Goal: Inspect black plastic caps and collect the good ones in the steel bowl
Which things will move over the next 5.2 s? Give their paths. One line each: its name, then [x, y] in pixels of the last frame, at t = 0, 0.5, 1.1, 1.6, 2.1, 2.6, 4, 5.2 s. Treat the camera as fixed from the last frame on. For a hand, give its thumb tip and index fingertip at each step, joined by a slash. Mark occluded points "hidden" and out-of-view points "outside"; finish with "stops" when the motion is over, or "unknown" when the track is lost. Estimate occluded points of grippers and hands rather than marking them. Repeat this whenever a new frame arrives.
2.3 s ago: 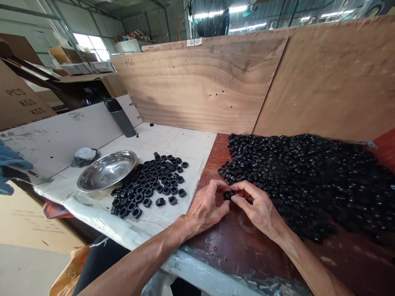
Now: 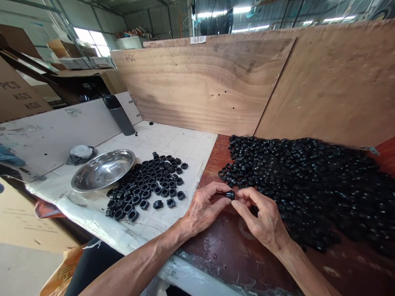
black plastic cap: [228, 195] [221, 204] hidden hidden hidden hidden hidden hidden
black plastic cap: [233, 196] [225, 205] hidden hidden hidden hidden hidden hidden
black plastic cap: hidden hidden [221, 179] [220, 194] [218, 188] [228, 192] stops
left hand: [230, 200]/[232, 193] [214, 207]/[220, 203] [218, 182]/[220, 184] [217, 200]/[222, 192] [219, 194]/[222, 185] [230, 198]/[228, 188] [234, 204]/[232, 192] [233, 202]/[230, 191]
right hand: [236, 203]/[239, 205] [229, 203]/[233, 213] [240, 202]/[231, 193] [241, 201]/[239, 205] [236, 202]/[231, 198] [236, 198]/[233, 188] [238, 199]/[239, 207] [233, 200]/[233, 202]

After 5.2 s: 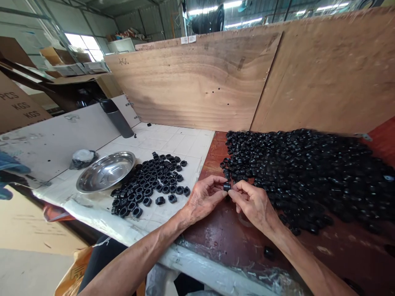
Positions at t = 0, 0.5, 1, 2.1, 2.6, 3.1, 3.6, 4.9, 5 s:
black plastic cap: [226, 187] [213, 201] hidden hidden hidden hidden hidden hidden hidden
black plastic cap: hidden hidden [225, 173] [225, 182] [228, 186] [229, 188] stops
black plastic cap: hidden hidden [235, 196] [235, 185] [233, 187] stops
left hand: [229, 192]/[227, 184] [206, 204]/[214, 197] [221, 177]/[228, 172] [227, 188]/[227, 178] [231, 192]/[227, 183] [234, 195]/[230, 185] stops
right hand: [230, 192]/[231, 193] [226, 198]/[227, 195] [239, 198]/[235, 199] [235, 189]/[232, 183] [235, 190]/[231, 185] [236, 189]/[234, 187] [235, 189]/[235, 191] [233, 189]/[234, 193] [233, 188]/[235, 194]

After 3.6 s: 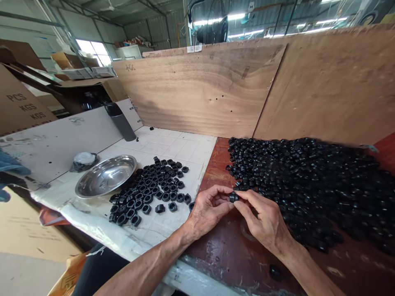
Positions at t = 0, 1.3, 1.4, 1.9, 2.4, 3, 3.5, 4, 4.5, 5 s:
black plastic cap: [232, 197] [232, 197] [232, 199] [229, 210] hidden hidden hidden hidden hidden hidden
black plastic cap: hidden hidden hidden hidden hidden hidden [224, 192] [219, 191] [230, 189] [232, 192]
left hand: [237, 206]/[233, 196] [236, 205]/[233, 194] [236, 205]/[233, 194] [224, 216]/[235, 207] [195, 192]/[195, 195] [230, 186]/[237, 179] [224, 201]/[227, 187] [221, 195]/[223, 190] [231, 194]/[230, 186] [235, 199]/[230, 187]
right hand: [239, 200]/[238, 201] [237, 199]/[237, 203] [236, 198]/[238, 204] [232, 203]/[234, 215] unknown

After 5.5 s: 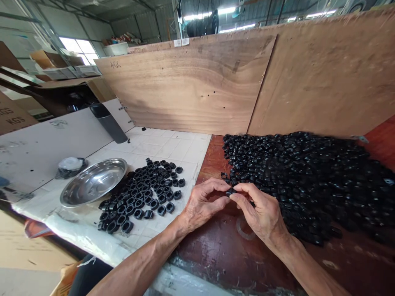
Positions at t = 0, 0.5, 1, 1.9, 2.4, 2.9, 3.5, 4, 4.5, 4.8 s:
left hand: [229, 200]/[229, 191] [230, 202]/[231, 193] [229, 199]/[229, 190] [229, 195]/[228, 188] [230, 197]/[229, 189] [231, 197]/[230, 190] [205, 194]/[204, 194] [221, 202]/[222, 200] [225, 192]/[225, 186] [226, 193]/[225, 184]
right hand: [235, 195]/[234, 189] [237, 191]/[240, 204] [237, 193]/[235, 196] [234, 195]/[234, 196] [233, 193]/[234, 190] [232, 194]/[232, 194] [239, 194]/[230, 189] [234, 199]/[234, 196] [231, 194]/[231, 188] [227, 200]/[227, 191]

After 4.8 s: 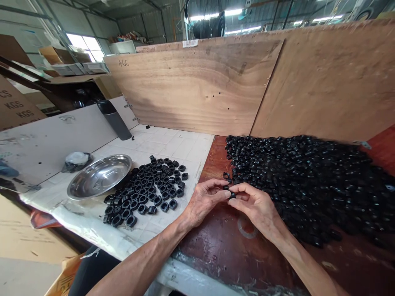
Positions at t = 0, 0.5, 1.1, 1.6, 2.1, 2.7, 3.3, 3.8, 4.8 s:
left hand: [230, 192]/[228, 184] [233, 197]/[230, 187] [234, 198]/[233, 189] [231, 195]/[231, 187] [233, 196]/[232, 189] [233, 196]/[232, 189] [233, 199]/[232, 193] [210, 185]/[213, 182] [222, 205]/[223, 193]
right hand: [230, 199]/[230, 191] [236, 195]/[234, 190] [239, 196]/[235, 189] [235, 198]/[239, 203] [238, 193]/[237, 199] [236, 193]/[236, 197] [232, 195]/[232, 197] [237, 195]/[224, 184] [233, 195]/[232, 190]

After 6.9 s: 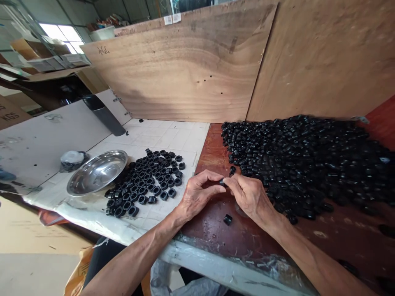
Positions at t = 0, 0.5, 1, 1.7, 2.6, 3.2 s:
small pile of black plastic caps: [145, 181] [145, 181] [145, 181] [145, 181] [145, 179] [144, 161]
left hand: [226, 188]/[222, 181] [224, 186]/[219, 179] [226, 190]/[222, 181] [193, 204]/[198, 204] [158, 212]/[134, 183] [154, 179]/[155, 172]
right hand: [229, 181]/[230, 189] [225, 183]/[233, 193] [229, 181]/[228, 183] [230, 218]/[235, 222] [166, 208]/[172, 171] [160, 180]/[162, 168]

